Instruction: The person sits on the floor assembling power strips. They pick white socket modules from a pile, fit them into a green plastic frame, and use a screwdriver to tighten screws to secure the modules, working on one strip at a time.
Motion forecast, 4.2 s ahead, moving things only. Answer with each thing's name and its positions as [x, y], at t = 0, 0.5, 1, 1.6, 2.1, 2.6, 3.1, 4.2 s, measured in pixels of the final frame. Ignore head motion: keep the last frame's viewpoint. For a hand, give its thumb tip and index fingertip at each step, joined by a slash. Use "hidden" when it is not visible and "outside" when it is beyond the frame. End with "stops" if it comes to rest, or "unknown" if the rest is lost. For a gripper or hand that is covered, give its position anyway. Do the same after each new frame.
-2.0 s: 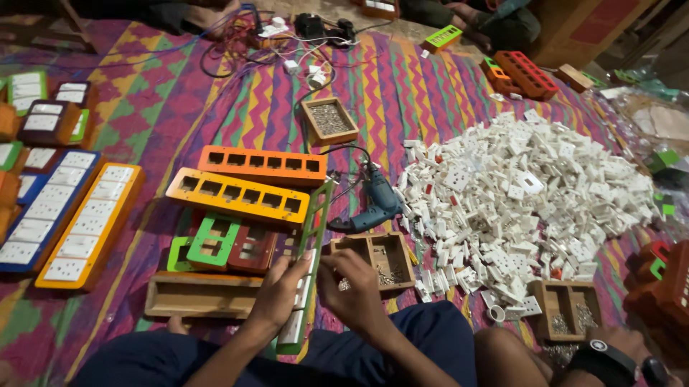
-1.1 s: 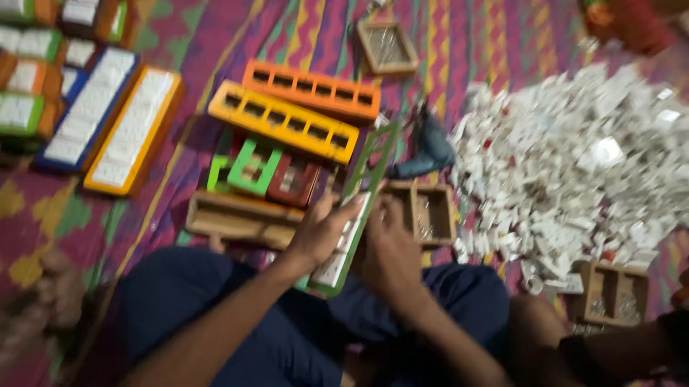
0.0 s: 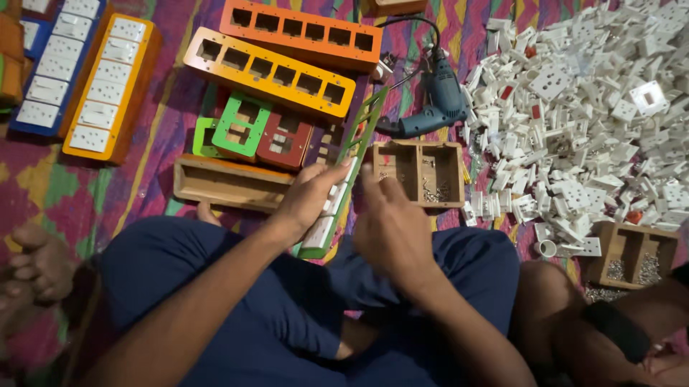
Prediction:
long green plastic socket frame: [346, 174] [355, 165] [356, 179] [353, 190] [346, 180] [334, 190] [328, 177] [327, 172]
left hand: [346, 163]/[347, 187] [357, 152]/[358, 174] [362, 164]/[364, 179] [355, 182]/[349, 191] [359, 177]/[335, 171] [319, 174]/[316, 175] [301, 151]/[295, 182] [294, 149]/[291, 176]
right hand: [368, 210]/[367, 161] [376, 190]/[379, 143] [380, 213]/[388, 160] [374, 227]/[385, 182] [395, 208]/[406, 171] [379, 214]/[392, 208] [367, 209]/[384, 204] [480, 170]/[484, 159]

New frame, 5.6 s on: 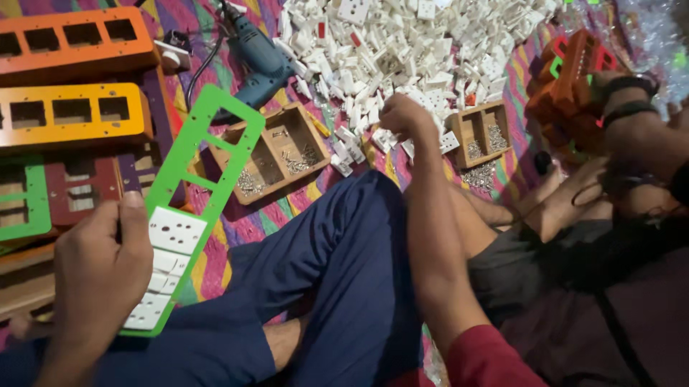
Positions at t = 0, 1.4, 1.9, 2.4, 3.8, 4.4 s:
long green plastic socket frame: [188, 210] hidden hidden [232, 148] [243, 136] [233, 152]
white socket module: hidden [236, 155] [195, 186] [237, 140] [248, 125] [241, 137]
right hand: [383, 124]/[384, 124] [244, 155]/[238, 142] [194, 185]/[198, 159] [259, 141]/[252, 125] [293, 125]/[289, 114] [276, 152]/[281, 137]

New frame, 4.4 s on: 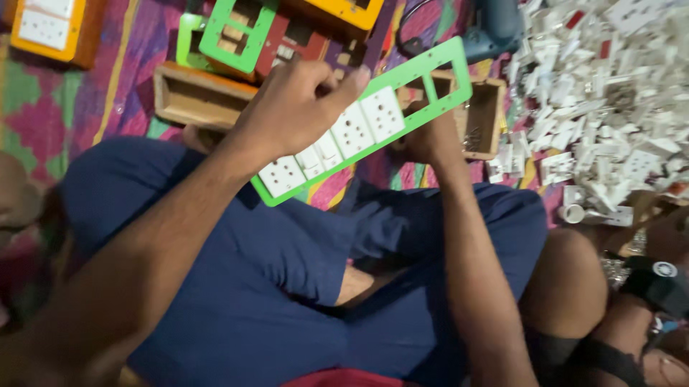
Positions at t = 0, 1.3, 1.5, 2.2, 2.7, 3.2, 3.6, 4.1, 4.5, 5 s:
long green plastic socket frame: [364, 123] [307, 139] [283, 126] [288, 118] [287, 120] [288, 112] [305, 129] [302, 131] [302, 127] [297, 122]
white socket module: [382, 113] [325, 130] [300, 114] [303, 107] [302, 109] [303, 102] [319, 119] [317, 122] [315, 119] [313, 116]
two-compartment wooden screw tray: [452, 118] [452, 118] [417, 129] [445, 75] [437, 75] [427, 71] stops
left hand: [359, 82]/[328, 111] [312, 127]/[262, 118] [280, 112]/[233, 101] [279, 102]/[232, 99] [277, 102]/[231, 96] [279, 96]/[233, 95] [300, 114]/[255, 108] [299, 118]/[255, 111] [297, 105]/[260, 106] [294, 98]/[257, 100]
right hand: [392, 136]/[407, 124] [441, 138]/[446, 129] [455, 131]/[481, 126] [486, 98]/[494, 86] [476, 96]/[482, 103] [452, 94]/[461, 89] [436, 100]/[440, 96] [436, 99]/[433, 93] [451, 79]/[452, 67] [325, 111]/[323, 99]

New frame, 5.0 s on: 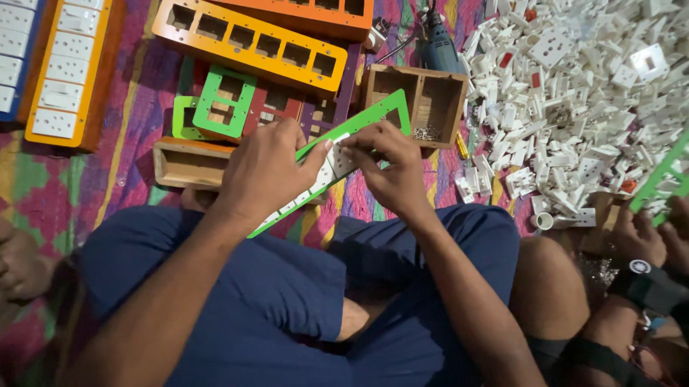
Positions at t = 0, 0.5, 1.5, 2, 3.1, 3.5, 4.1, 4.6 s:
long green plastic socket frame: [329, 163] [327, 160] [358, 155] [340, 127] [268, 148] [319, 158] [335, 156] [341, 157]
white socket module: [341, 157] [349, 156] [364, 154] [332, 130] [281, 162] [327, 181] [338, 165] [342, 170]
left hand: [326, 145]/[296, 150] [329, 162]/[301, 153] [347, 141]/[327, 167] [312, 113]/[330, 141] [307, 155]/[309, 188] [333, 162]/[346, 191] [353, 140]/[366, 165] [356, 143]/[372, 163]
right hand: [349, 152]/[348, 143] [342, 157]/[354, 144] [459, 102]/[431, 112] [378, 120]/[388, 117] [384, 97]/[388, 92] [360, 172]/[364, 163] [364, 171]/[358, 157] [368, 176]/[360, 167]

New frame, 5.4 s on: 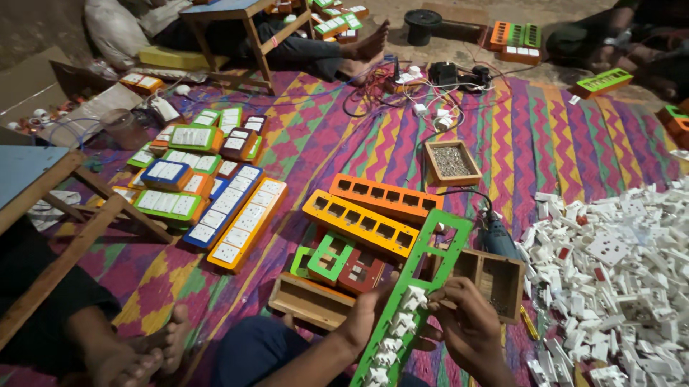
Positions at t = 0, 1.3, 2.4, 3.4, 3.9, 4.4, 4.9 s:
long green plastic socket frame: [409, 306] [396, 284] [387, 277] [389, 286] [384, 287] [402, 298] [382, 322]
white socket module: [415, 299] [395, 288] [386, 281] [389, 286] [387, 281] [393, 300] [393, 320]
left hand: [396, 280]/[435, 298] [382, 285]/[404, 294] [367, 270]/[404, 283] [373, 277]/[402, 285] [371, 272]/[403, 283] [402, 319]/[391, 291] [389, 351]/[389, 303]
right hand: [432, 309]/[434, 297] [409, 301]/[414, 288] [447, 309]/[414, 297] [443, 314]/[417, 291] [444, 306]/[416, 279] [461, 287]/[461, 281] [460, 294]/[469, 291]

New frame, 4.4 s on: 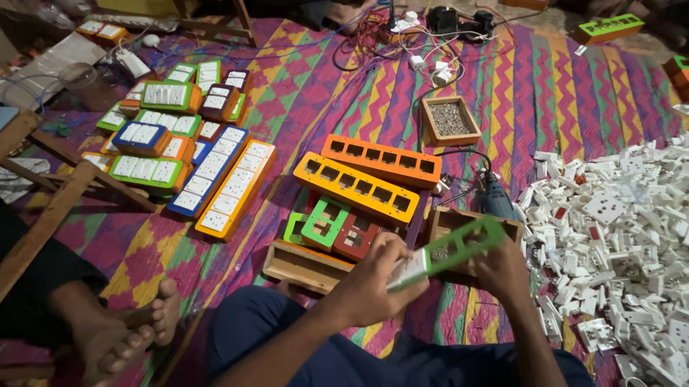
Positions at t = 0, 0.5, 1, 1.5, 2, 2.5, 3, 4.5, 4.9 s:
long green plastic socket frame: [420, 266] [398, 288] [387, 282] [376, 284] [375, 289] [373, 285] [369, 286] [362, 266] [393, 273]
white socket module: [411, 268] [409, 287] [402, 280] [395, 281] [394, 285] [393, 283] [393, 284] [365, 264] [393, 271]
left hand: [422, 287]/[408, 258] [405, 317]/[405, 270] [402, 312]/[398, 261] [392, 315]/[392, 260] [390, 319]/[392, 264] [392, 314]/[390, 263] [384, 311]/[387, 266] [365, 291]/[362, 259] [376, 303]/[390, 276]
right hand: [473, 250]/[472, 244] [468, 257]/[477, 253] [477, 250]/[486, 237] [491, 246]/[495, 234] [491, 240]/[485, 242] [482, 240]/[477, 232] [429, 269]/[420, 261] [423, 284]/[421, 266] [489, 258]/[497, 254]

